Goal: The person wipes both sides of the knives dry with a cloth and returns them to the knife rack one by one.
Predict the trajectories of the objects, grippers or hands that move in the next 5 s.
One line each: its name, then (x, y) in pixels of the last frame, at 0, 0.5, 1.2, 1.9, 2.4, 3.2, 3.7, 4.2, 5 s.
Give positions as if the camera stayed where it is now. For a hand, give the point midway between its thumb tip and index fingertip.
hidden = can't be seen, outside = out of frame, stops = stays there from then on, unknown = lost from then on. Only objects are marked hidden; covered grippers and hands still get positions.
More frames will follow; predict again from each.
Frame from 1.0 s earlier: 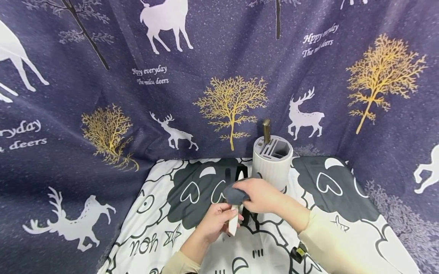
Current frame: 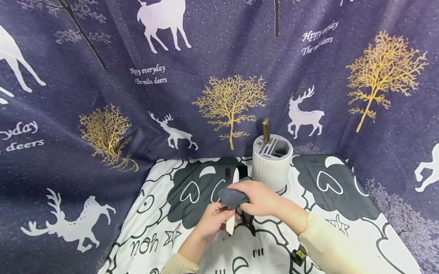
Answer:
white-handled knife: (232, 212) (236, 204) (235, 208) (232, 215) (236, 205) (240, 204) (241, 205) (238, 204) (233, 217)
dark grey and pink cloth: (233, 198) (241, 188) (240, 193) (234, 200) (241, 189) (242, 184) (247, 179) (242, 187) (232, 202)
left hand: (236, 210) (239, 214) (239, 214) (236, 213) (239, 214) (243, 215) (241, 218) (241, 213) (237, 213)
right hand: (233, 197) (240, 188) (240, 194) (234, 200) (241, 189) (241, 183) (247, 179) (242, 185) (231, 205)

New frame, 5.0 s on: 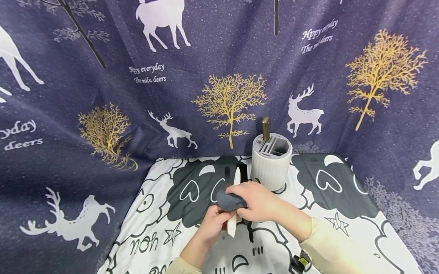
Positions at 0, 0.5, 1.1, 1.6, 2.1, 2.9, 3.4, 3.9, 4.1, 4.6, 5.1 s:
white-handled knife: (233, 216) (233, 209) (240, 205) (239, 208) (234, 216) (236, 209) (243, 209) (244, 209) (243, 209) (244, 214) (238, 210)
dark grey and pink cloth: (232, 201) (235, 195) (246, 182) (241, 192) (236, 200) (239, 194) (248, 184) (246, 187) (245, 187) (255, 183) (259, 179)
left hand: (237, 212) (237, 211) (240, 215) (241, 214) (239, 214) (239, 214) (243, 219) (245, 220) (245, 219) (242, 226) (239, 222)
right hand: (231, 204) (235, 195) (245, 181) (242, 191) (235, 200) (238, 195) (248, 184) (246, 185) (246, 187) (255, 184) (257, 180)

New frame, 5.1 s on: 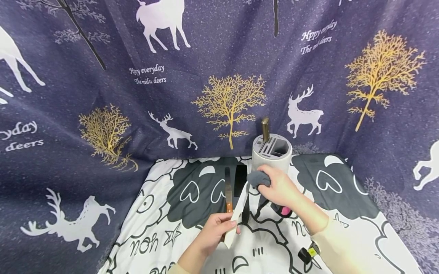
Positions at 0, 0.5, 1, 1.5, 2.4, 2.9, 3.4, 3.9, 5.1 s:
dark grey and pink cloth: (259, 180) (242, 196) (243, 191) (252, 182) (251, 189) (257, 182) (240, 199) (244, 194) (245, 192)
left hand: (238, 222) (242, 218) (243, 220) (245, 224) (245, 225) (241, 224) (240, 216) (241, 220) (239, 210)
right hand: (257, 180) (242, 196) (243, 191) (251, 182) (250, 189) (257, 182) (240, 200) (242, 196) (245, 194)

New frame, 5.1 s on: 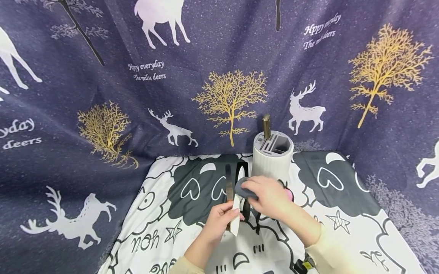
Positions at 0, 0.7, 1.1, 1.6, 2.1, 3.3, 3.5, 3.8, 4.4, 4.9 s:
white-handled knife: (237, 202) (238, 205) (241, 206) (236, 196) (241, 196) (245, 202) (246, 205) (249, 207) (248, 208) (245, 199)
dark grey and pink cloth: (246, 190) (243, 191) (248, 179) (257, 190) (255, 201) (261, 204) (265, 202) (268, 196) (266, 195) (259, 202)
left hand: (240, 208) (241, 213) (243, 216) (239, 204) (244, 205) (247, 212) (248, 217) (250, 221) (250, 219) (248, 210)
right hand: (246, 192) (243, 194) (248, 182) (253, 174) (249, 185) (254, 185) (259, 181) (264, 174) (266, 176) (255, 185)

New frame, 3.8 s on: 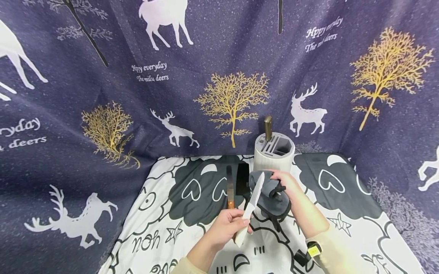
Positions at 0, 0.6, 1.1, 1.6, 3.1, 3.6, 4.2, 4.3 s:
white-handled knife: (250, 209) (249, 209) (246, 201) (244, 196) (251, 210) (250, 204) stops
dark grey and pink cloth: (270, 197) (267, 196) (260, 204) (255, 209) (266, 196) (262, 199) (259, 203) (259, 203)
left hand: (251, 222) (251, 220) (249, 211) (244, 208) (252, 224) (253, 216) stops
right hand: (265, 176) (267, 177) (257, 187) (251, 195) (260, 180) (264, 184) (255, 188) (255, 187)

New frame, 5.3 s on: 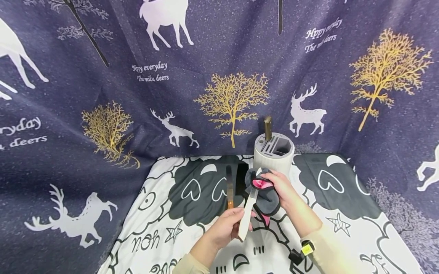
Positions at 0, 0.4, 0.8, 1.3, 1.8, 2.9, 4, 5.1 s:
white-handled knife: (249, 205) (244, 200) (243, 166) (241, 170) (240, 177) (241, 191) (241, 189) (238, 192)
dark grey and pink cloth: (265, 193) (270, 187) (254, 189) (241, 190) (239, 196) (242, 213) (242, 209) (238, 216)
left hand: (250, 214) (245, 209) (242, 193) (242, 194) (242, 197) stops
right hand: (260, 176) (268, 167) (249, 176) (238, 192) (237, 203) (246, 228) (244, 217) (243, 235)

